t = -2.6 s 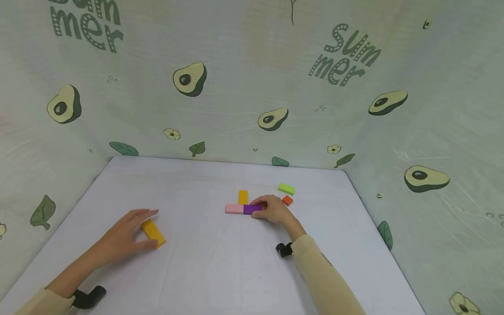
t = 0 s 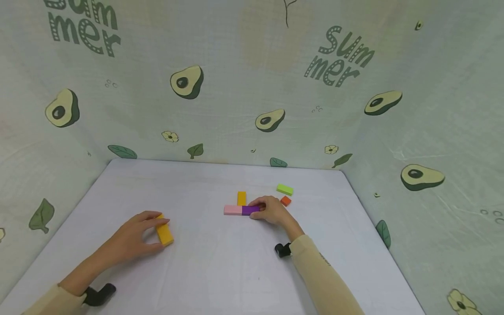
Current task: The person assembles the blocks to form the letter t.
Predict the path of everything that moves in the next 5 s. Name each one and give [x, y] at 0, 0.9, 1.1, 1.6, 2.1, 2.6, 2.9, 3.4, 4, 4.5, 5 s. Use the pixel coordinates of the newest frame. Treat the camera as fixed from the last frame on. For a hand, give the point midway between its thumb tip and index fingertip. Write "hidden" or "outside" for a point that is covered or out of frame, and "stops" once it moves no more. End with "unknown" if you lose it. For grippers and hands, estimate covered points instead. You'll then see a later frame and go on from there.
long yellow block: [163, 230] [182, 226] [183, 226] [189, 226] [197, 226] [207, 229] [214, 230] [224, 233] [233, 232] [239, 234] [241, 234]
left hand: [164, 238] [182, 233] [184, 233] [190, 233] [198, 234] [208, 237] [216, 239] [226, 241] [235, 241] [240, 242] [242, 243]

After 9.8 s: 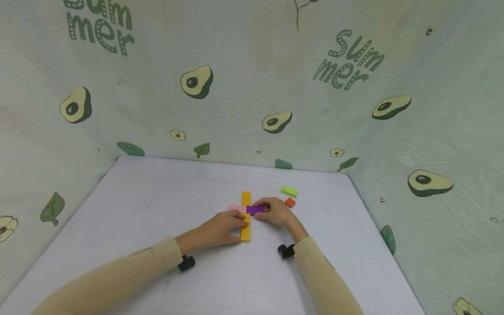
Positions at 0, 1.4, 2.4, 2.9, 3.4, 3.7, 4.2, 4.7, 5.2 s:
right hand: [255, 214] [268, 207] [295, 203] stops

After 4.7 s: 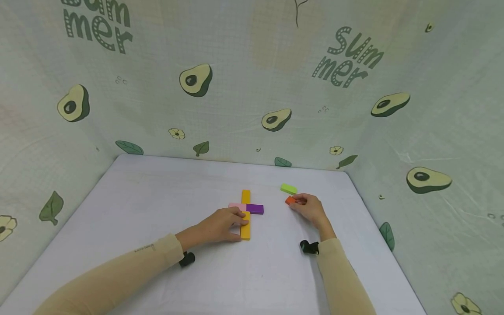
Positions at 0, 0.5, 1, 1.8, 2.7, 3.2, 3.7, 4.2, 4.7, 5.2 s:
small orange square block: [291, 200] [291, 201] [289, 203] [287, 204] [284, 208] [279, 214] [273, 223] [267, 228] [260, 237] [256, 241]
right hand: [295, 203] [295, 204] [293, 206] [292, 207] [288, 211] [283, 218] [276, 227] [270, 233] [262, 241] [257, 247]

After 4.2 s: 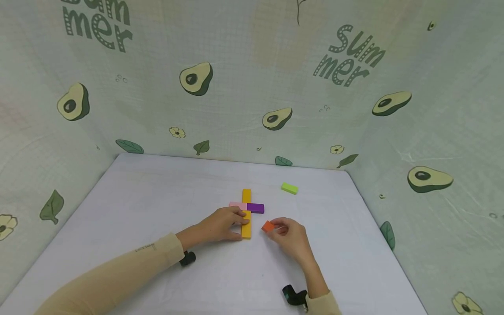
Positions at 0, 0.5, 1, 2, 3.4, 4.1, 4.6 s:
small orange square block: [268, 227] [261, 236] [256, 240] [251, 246] stops
right hand: [270, 232] [263, 240] [258, 246] [253, 252] stops

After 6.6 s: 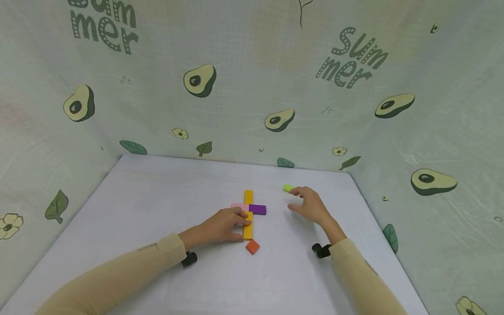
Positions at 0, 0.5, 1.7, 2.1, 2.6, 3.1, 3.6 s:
right hand: [292, 201] [295, 192] [294, 190] [293, 191] [294, 192] [293, 195] [291, 198]

